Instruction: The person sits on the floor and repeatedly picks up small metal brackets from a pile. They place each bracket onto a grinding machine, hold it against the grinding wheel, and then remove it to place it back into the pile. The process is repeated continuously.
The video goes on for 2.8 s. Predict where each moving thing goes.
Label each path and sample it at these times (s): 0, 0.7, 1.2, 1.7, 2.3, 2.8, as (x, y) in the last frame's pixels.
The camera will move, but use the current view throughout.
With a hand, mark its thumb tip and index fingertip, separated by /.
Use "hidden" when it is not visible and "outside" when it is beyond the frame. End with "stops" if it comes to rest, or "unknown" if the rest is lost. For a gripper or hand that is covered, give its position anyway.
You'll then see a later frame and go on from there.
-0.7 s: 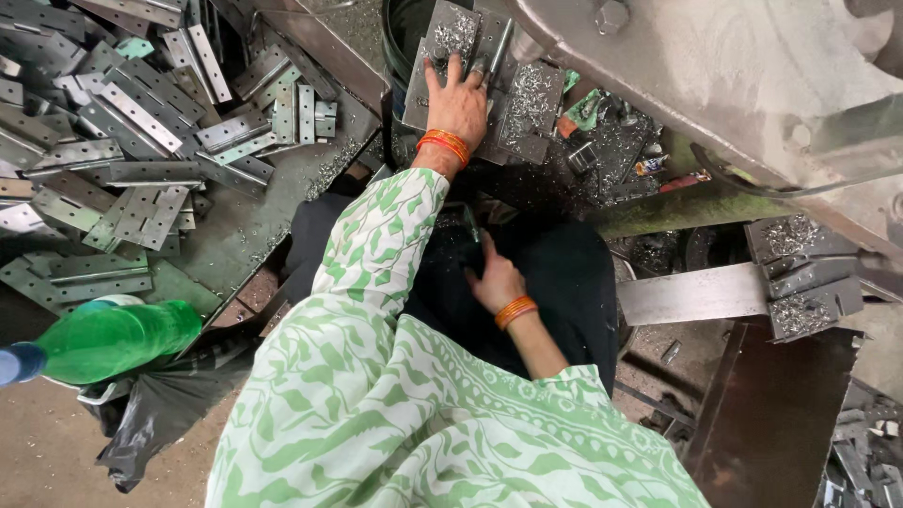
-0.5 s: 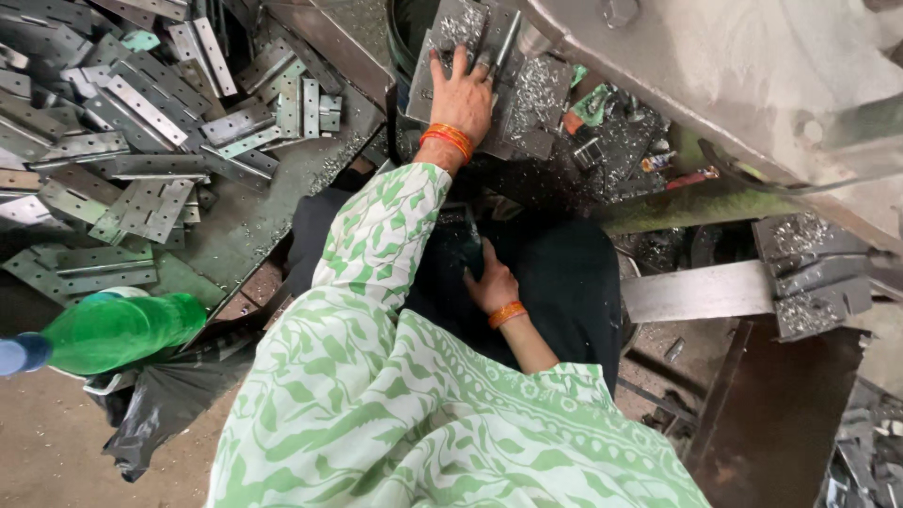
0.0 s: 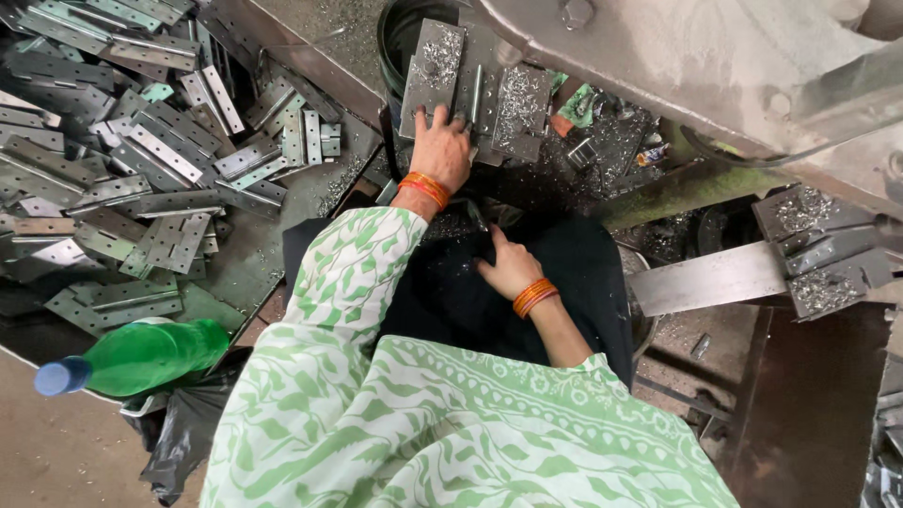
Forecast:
metal hinge bracket: (476, 102) (477, 129) (531, 140) (496, 125) (490, 102) (494, 94)
left hand: (463, 148)/(462, 137) (468, 159)/(463, 150) (505, 128)/(506, 119) (493, 155)/(485, 133) (480, 144)/(478, 130) (483, 130)/(480, 123)
right hand: (478, 264)/(496, 222) (478, 254)/(496, 218) (542, 164)/(560, 145) (501, 177)/(501, 146) (482, 269)/(500, 232) (487, 267)/(507, 222)

